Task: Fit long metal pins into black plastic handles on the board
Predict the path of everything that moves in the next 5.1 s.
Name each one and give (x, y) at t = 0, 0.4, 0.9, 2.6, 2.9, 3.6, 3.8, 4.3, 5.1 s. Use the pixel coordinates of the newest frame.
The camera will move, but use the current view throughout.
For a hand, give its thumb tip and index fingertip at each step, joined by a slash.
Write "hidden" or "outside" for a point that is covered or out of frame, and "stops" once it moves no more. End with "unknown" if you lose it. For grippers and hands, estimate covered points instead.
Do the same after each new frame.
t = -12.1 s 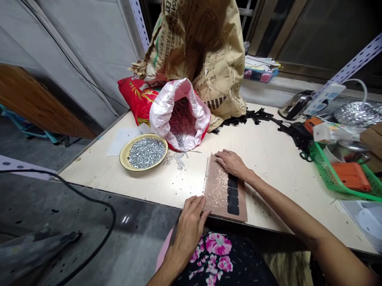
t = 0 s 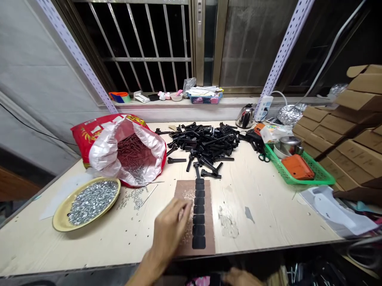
bunch of black plastic handles: hidden hidden (192, 161) hidden hidden (183, 167) (181, 169) (137, 198) (118, 219)
black plastic handle: hidden hidden hidden hidden (229, 170) (225, 160) (215, 169) hidden hidden
long metal pin: (148, 195) (148, 195) (148, 195) (148, 195) (148, 195) (148, 195) (148, 195) (141, 195) (127, 195)
left hand: (190, 206)/(194, 204) (199, 169)/(193, 173) (193, 162)/(193, 165) unknown
right hand: (225, 266)/(219, 251) (211, 168)/(212, 169) (221, 164)/(221, 164) (229, 162)/(223, 162) (234, 168)/(233, 169) (228, 163)/(224, 160) (214, 165)/(214, 162) (166, 180)/(164, 180) (135, 188)/(136, 191)

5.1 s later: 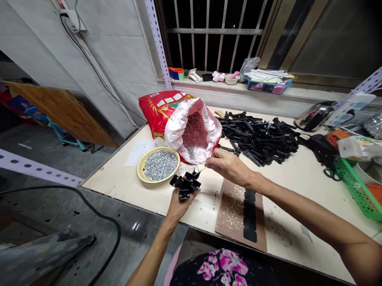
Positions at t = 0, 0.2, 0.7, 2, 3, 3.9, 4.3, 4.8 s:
bunch of black plastic handles: (186, 184) (185, 190) (163, 194) (181, 179) (188, 173) (193, 172) (197, 170) (185, 166)
left hand: (198, 191)/(195, 189) (194, 196)/(190, 186) (184, 194)/(179, 188) (196, 188)/(193, 186) (201, 183)/(196, 182) (204, 180)/(198, 175) (208, 177)/(203, 170) (201, 176)/(195, 170)
right hand: (209, 165)/(207, 167) (198, 178)/(198, 178) (204, 164)/(203, 165) (198, 158)/(203, 160) (210, 156)/(207, 161) (207, 144)/(200, 144) (203, 159)/(199, 158) (199, 142)/(198, 144)

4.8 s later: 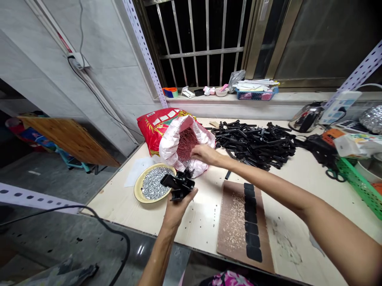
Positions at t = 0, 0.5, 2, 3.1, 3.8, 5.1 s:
bunch of black plastic handles: (179, 184) (178, 186) (184, 194) (184, 177) (206, 179) (208, 167)
left hand: (196, 193)/(190, 187) (192, 192)/(189, 193) (183, 198)/(185, 190) (197, 186)/(192, 185) (212, 184)/(213, 185) (212, 170)/(209, 163)
right hand: (193, 158)/(192, 160) (189, 157)/(186, 153) (181, 163)/(183, 165) (193, 160)/(195, 153) (211, 181)/(198, 176) (210, 162)/(209, 159)

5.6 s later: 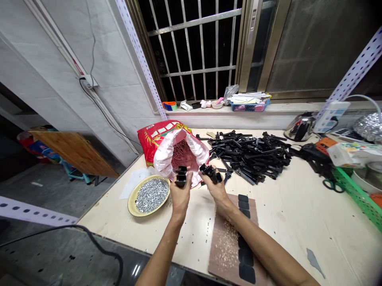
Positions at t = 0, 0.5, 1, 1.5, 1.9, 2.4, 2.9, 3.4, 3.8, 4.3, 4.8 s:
bunch of black plastic handles: (200, 174) (201, 173) (278, 185) (304, 202) (262, 198) (215, 189) (221, 182) (234, 176) stops
pile of black plastic handles: (251, 154) (251, 154) (251, 154) (251, 154) (248, 147) (244, 141) (246, 144) stops
black plastic handle with metal pin: hidden hidden hidden hidden hidden hidden hidden hidden hidden (231, 194) (227, 201)
left hand: (193, 173)/(191, 174) (198, 160)/(205, 164) (281, 206)/(266, 171) (291, 209)/(292, 193) (242, 205)/(253, 187) (211, 185)/(214, 178) (211, 189)/(212, 171) (225, 178)/(230, 167) (226, 176)/(232, 168) (220, 193)/(223, 183) (179, 217)/(181, 215)
right hand: (202, 174)/(203, 171) (194, 182)/(198, 167) (277, 179)/(271, 175) (334, 210)/(348, 200) (246, 184)/(237, 172) (230, 156)/(224, 151) (214, 168)/(209, 165) (250, 152)/(246, 154) (235, 177)/(232, 172) (232, 194)/(222, 188) (226, 203)/(220, 200)

